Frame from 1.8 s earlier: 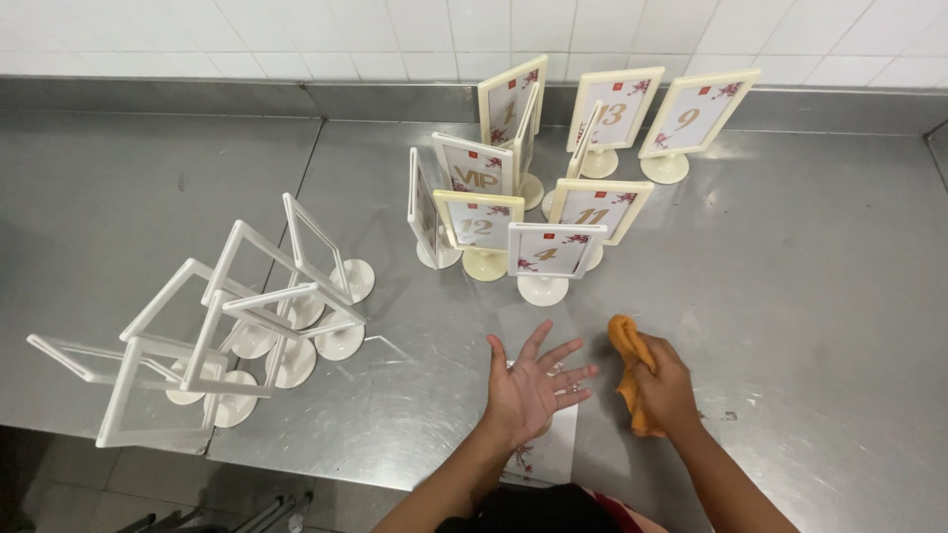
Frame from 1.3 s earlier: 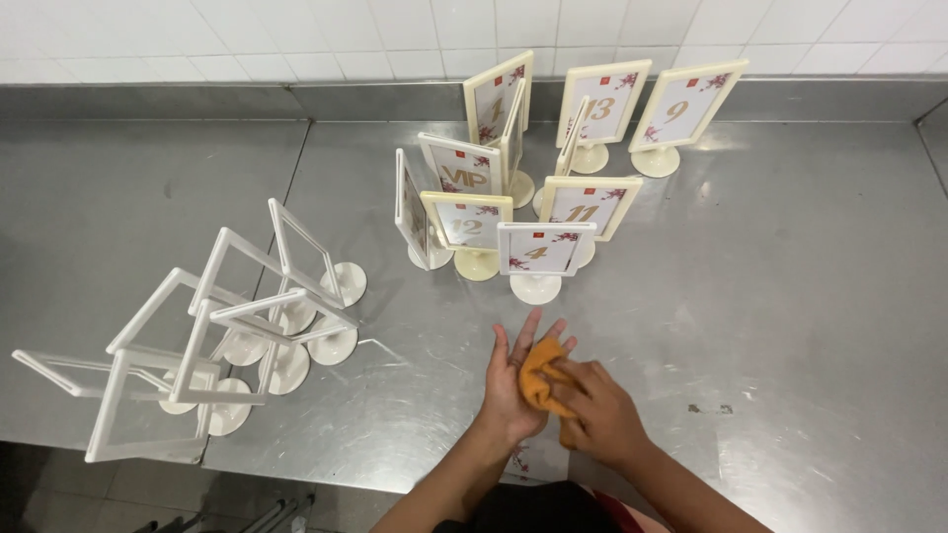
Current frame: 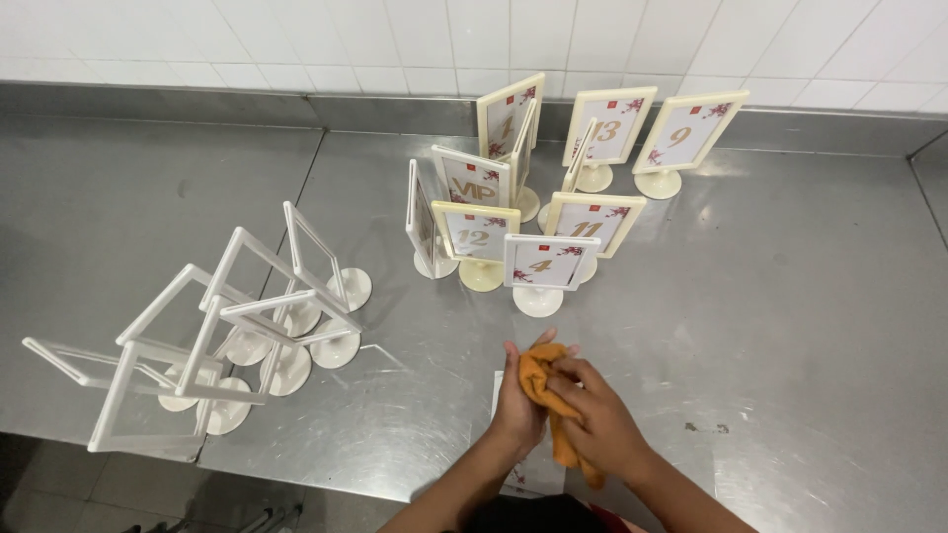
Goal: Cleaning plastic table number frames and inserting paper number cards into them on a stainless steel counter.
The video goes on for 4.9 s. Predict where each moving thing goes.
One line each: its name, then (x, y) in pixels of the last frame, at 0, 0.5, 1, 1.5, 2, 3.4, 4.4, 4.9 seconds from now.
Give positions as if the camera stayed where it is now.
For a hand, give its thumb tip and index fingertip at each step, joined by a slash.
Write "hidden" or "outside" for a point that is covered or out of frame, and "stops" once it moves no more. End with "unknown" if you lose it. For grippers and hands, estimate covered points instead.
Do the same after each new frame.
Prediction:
orange cloth: (548, 388) (549, 402) (550, 410) (537, 416) (526, 414) (525, 423) (550, 399) (599, 383)
clear plastic sheet: (529, 385) (532, 382) (534, 382) (528, 378) (530, 382) (523, 383) (536, 390) (503, 383)
left hand: (504, 344)/(556, 330) (505, 337)/(547, 324) (506, 338)/(547, 322) (495, 335)/(544, 318) (502, 341)/(544, 321) (485, 347)/(533, 333) (517, 350)/(556, 339) (492, 352)/(501, 335)
right hand: (566, 409)/(541, 381) (564, 432)/(540, 406) (566, 427)/(541, 407) (556, 427)/(531, 399) (557, 413)/(532, 388) (566, 424)/(535, 398) (571, 407)/(551, 377) (592, 371)/(592, 356)

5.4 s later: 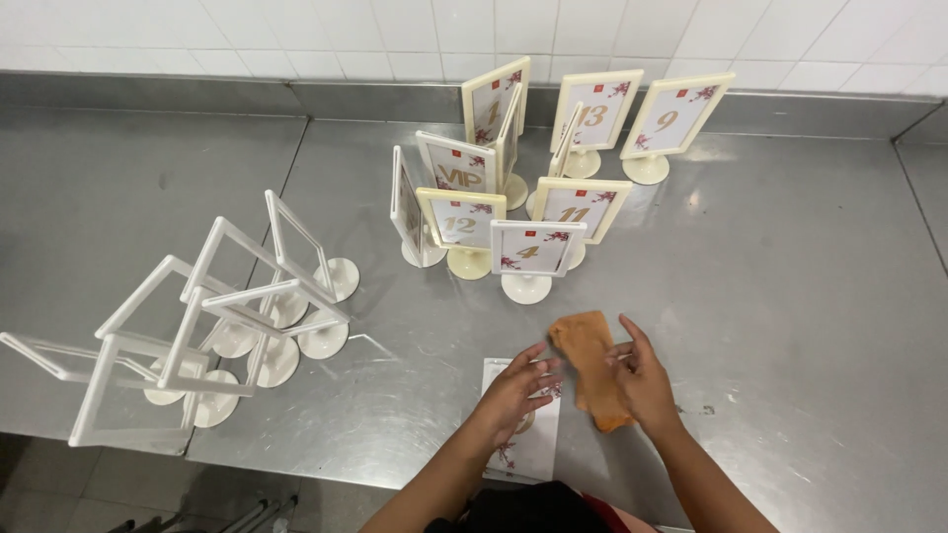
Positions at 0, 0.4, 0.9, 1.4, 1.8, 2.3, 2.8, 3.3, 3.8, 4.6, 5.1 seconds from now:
white plastic table number frame: (535, 250) (535, 250) (524, 263) (537, 303) (541, 347) (510, 349) (514, 363) (532, 377) (530, 363) (536, 368) (542, 366)
number 4 paper card: (532, 250) (532, 250) (523, 263) (536, 292) (547, 308) (513, 307) (521, 324) (545, 345) (545, 331) (550, 338) (556, 335)
clear plastic sheet: (590, 370) (603, 368) hidden hidden hidden (606, 375) (664, 322) (603, 301) (592, 296) (603, 295) (603, 292)
left hand: (544, 365)/(545, 346) (506, 314)/(491, 297) (487, 272)/(483, 257) (490, 298)/(501, 279) (512, 337)/(521, 323) (485, 337)/(492, 338) (487, 350)/(494, 350) (511, 366)/(513, 370) (508, 352)/(512, 355) (513, 355)/(516, 358) (516, 351)/(522, 355)
right hand: (616, 361)/(624, 318) (607, 335)/(610, 304) (560, 297)/(570, 255) (555, 301)/(557, 284) (578, 309)/(574, 300) (612, 374)/(628, 341) (673, 321)/(682, 313) (624, 294)/(634, 289) (611, 302)/(615, 294) (637, 283)/(639, 247) (644, 283)/(641, 250)

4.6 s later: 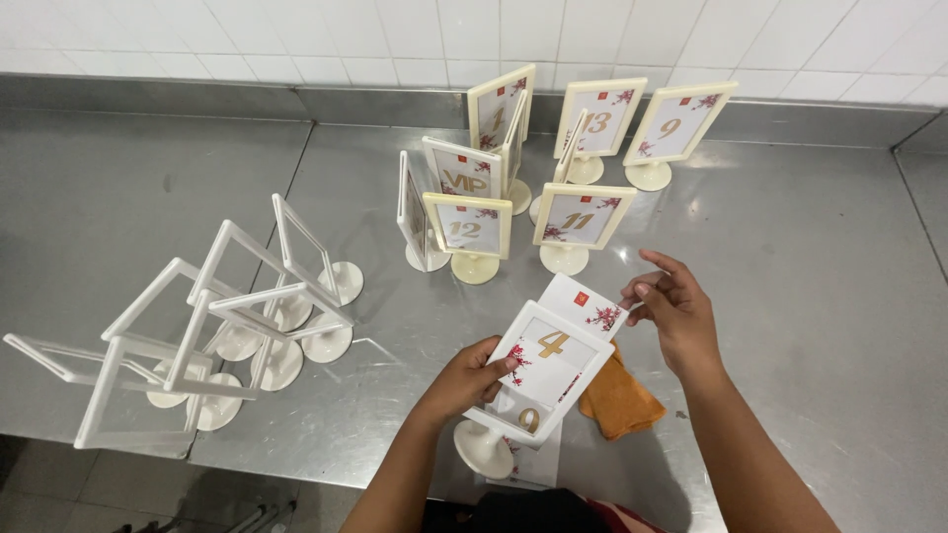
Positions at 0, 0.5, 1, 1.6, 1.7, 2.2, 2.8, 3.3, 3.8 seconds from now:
white plastic table number frame: (541, 373) (547, 371) (553, 375) (548, 364) (547, 363) (539, 305) (522, 311) (518, 312) (546, 257)
number 4 paper card: (555, 343) (561, 340) (565, 344) (560, 332) (558, 333) (539, 294) (521, 313) (517, 312) (543, 257)
clear plastic sheet: (607, 301) (607, 297) (607, 299) (592, 289) (587, 290) hidden hidden hidden hidden
left hand: (517, 359)/(520, 362) (521, 356)/(526, 360) (525, 360)/(531, 364) (519, 349)/(526, 352) (517, 347)/(524, 351) (512, 305)/(512, 299) (497, 320)/(495, 309) (484, 336)/(471, 312) (527, 305)/(496, 272)
right hand: (641, 288)/(643, 253) (648, 288)/(645, 256) (647, 289)/(639, 257) (623, 304)/(615, 273) (618, 307)/(608, 276) (563, 319)/(560, 296) (542, 332)/(542, 322) (547, 334)/(562, 313) (569, 304)/(588, 260)

